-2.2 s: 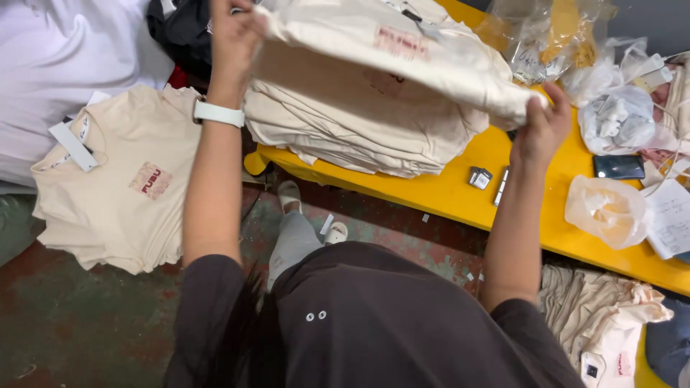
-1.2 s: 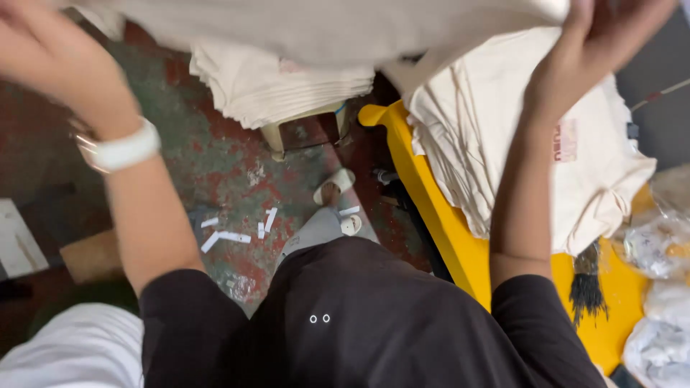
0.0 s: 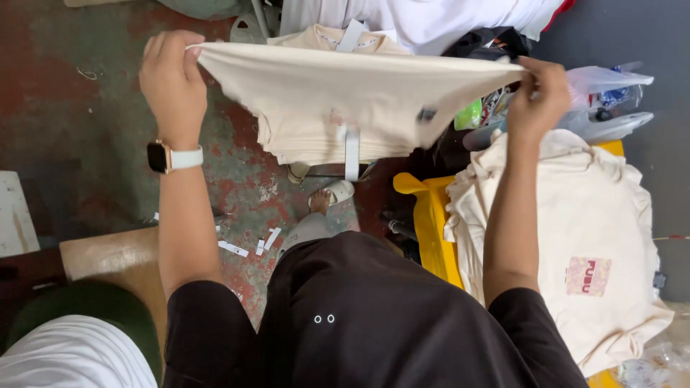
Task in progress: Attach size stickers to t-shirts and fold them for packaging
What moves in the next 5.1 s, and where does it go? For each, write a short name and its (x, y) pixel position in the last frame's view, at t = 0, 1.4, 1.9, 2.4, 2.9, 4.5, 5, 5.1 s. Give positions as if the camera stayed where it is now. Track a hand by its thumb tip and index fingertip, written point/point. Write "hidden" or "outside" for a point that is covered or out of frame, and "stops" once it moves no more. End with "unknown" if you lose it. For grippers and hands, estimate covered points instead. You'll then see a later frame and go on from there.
cream FUBU t-shirt: (582, 259) (582, 259) (582, 259) (582, 259) (554, 250) outside (573, 258) (555, 252)
left hand: (191, 56)/(200, 49) (251, 64)/(244, 68) (278, 120)/(270, 105) (324, 225)/(320, 221) (550, 172)/(549, 164) outside (577, 230)/(584, 229) (564, 227)/(572, 229)
right hand: (527, 84)/(515, 66) (444, 104)/(449, 112) (395, 139)/(408, 126) (439, 283)/(428, 277) (542, 370)/(540, 372) outside (581, 354)/(594, 366) (563, 350)/(572, 356)

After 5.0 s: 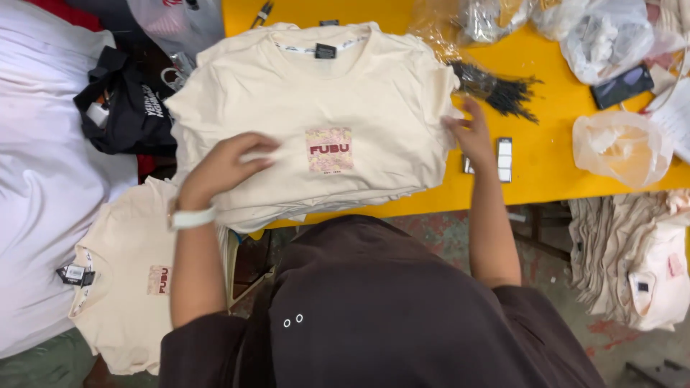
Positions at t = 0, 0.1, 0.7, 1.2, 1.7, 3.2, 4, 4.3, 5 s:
small barcode tag: hidden hidden (475, 160) (475, 153) (481, 119) (488, 132) (393, 129) (371, 133) (334, 127)
long black-and-white tag: (503, 160) (503, 160) (503, 160) (503, 160) (508, 155) (471, 154) (395, 153) (372, 156) (338, 152)
thin black tag string: hidden hidden hidden hidden hidden (583, 93) (405, 98) (387, 117) (335, 118)
left hand: (274, 164)/(278, 146) (281, 150)/(288, 134) (312, 67)/(318, 67) (356, 91)/(362, 85) (482, 113)/(480, 106) (493, 119)/(498, 109) (391, 125)/(388, 112) (369, 128)/(371, 117) (336, 129)/(329, 116)
right hand: (444, 118)/(465, 100) (447, 117)/(458, 104) (474, 157)/(486, 146) (483, 144)/(486, 142) (516, 139)/(525, 122) (585, 88)/(590, 84) (409, 90)/(413, 82) (392, 118)/(390, 114) (343, 116)/(337, 117)

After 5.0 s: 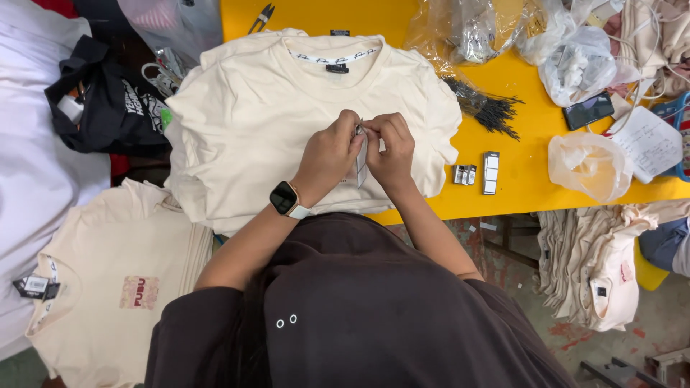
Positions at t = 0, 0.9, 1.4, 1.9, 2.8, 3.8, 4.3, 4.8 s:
small barcode tag: (358, 135) (341, 119) (340, 121) (340, 121) (366, 115) (345, 93) (342, 95) (343, 104)
long black-and-white tag: (360, 160) (330, 140) (329, 145) (329, 145) hidden (336, 116) (333, 116) (335, 126)
thin black tag string: (361, 126) (362, 80) (356, 90) (357, 92) (353, 83) (327, 58) (322, 54) (321, 73)
left hand: (361, 137)/(356, 123) (339, 115)/(340, 97) (333, 81)/(334, 68) (339, 70)/(340, 72) (376, 136)/(379, 137) (317, 55)/(318, 57) (320, 57)/(320, 62) (321, 80)/(320, 79)
right hand: (368, 124)/(363, 125) (380, 54)/(384, 51) (359, 74)/(363, 56) (352, 75)/(357, 52) (332, 66)/(330, 56) (326, 48)/(320, 42) (328, 50)/(329, 35) (320, 57)/(319, 61)

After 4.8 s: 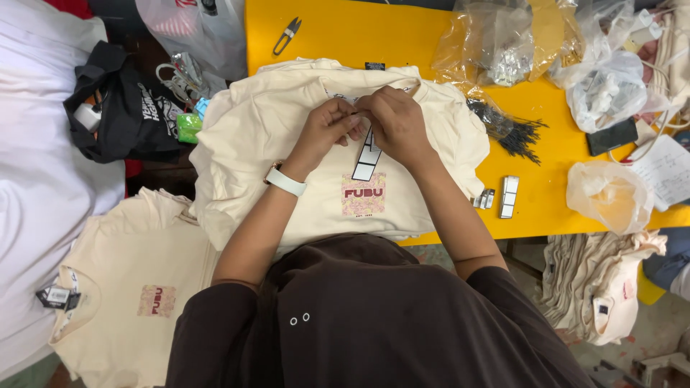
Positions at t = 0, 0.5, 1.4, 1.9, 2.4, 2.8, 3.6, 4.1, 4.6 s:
cream FUBU t-shirt: (354, 178) (354, 178) (360, 181) (381, 223) (205, 322) (305, 373) outside (148, 300) (148, 300)
small barcode tag: (375, 140) (370, 154) (381, 132) (378, 176) hidden hidden hidden (52, 291) hidden
long black-and-white tag: (367, 162) (365, 167) (370, 155) (376, 198) (270, 319) (223, 339) (117, 381) (48, 311) (48, 311)
thin black tag string: (358, 113) (348, 127) (366, 127) hidden hidden hidden hidden hidden hidden
left hand: (356, 117)/(355, 116) (348, 129)/(348, 136) (226, 235)/(222, 237) (183, 332)/(140, 334) unknown
right hand: (362, 104)/(361, 110) (348, 123)/(350, 126) (473, 215)/(480, 218) (575, 203)/(611, 192) (343, 216)/(365, 222) (315, 284)/(301, 288) (11, 310)/(4, 314) (218, 249)/(209, 241) (278, 318)/(275, 305)

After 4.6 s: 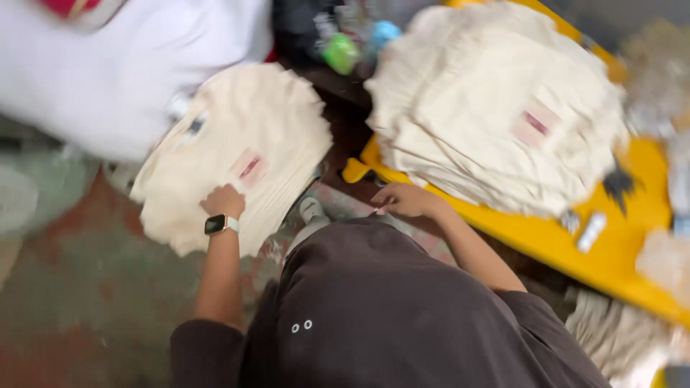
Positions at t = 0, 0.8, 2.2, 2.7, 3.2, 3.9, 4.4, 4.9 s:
cream FUBU t-shirt: (517, 116) (537, 108) (547, 115) (522, 123) (630, 51) (494, 132) (503, 134) (503, 134)
small barcode tag: hidden hidden hidden hidden hidden hidden (574, 226) (599, 237)
left hand: (243, 198)/(239, 196) (437, 78)/(430, 81) (459, 75)/(445, 84) unknown
right hand: (384, 209)/(378, 200) (621, 167)/(625, 172) (666, 179)/(661, 173) outside unknown

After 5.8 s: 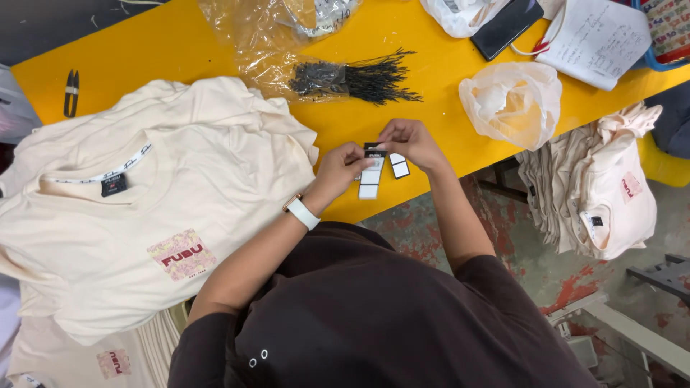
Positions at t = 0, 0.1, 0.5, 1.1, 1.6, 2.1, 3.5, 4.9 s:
small barcode tag: (372, 164) (363, 160) (334, 161) (302, 181) (291, 202) (274, 203) (145, 264) (153, 238)
long black-and-white tag: (370, 181) (360, 178) (332, 183) (306, 197) (298, 215) (287, 212) (122, 261) (147, 261)
thin black tag string: hidden hidden (397, 78) (393, 46) (396, 34) (336, 93) (140, 270) (131, 206)
left hand: (370, 162)/(365, 161) (359, 156)/(354, 151) (328, 156)/(329, 136) (297, 182)/(295, 165) (285, 205)/(281, 190) (266, 208)/(257, 193) (116, 296)/(129, 290) (109, 198)/(115, 199)
right hand: (379, 141)/(379, 134) (384, 117)/(383, 111) (401, 77)/(403, 73) (401, 26)/(409, 25) (402, 23)/(408, 19) (338, 93)/(337, 84) (155, 257)/(155, 252) (139, 200)/(92, 167)

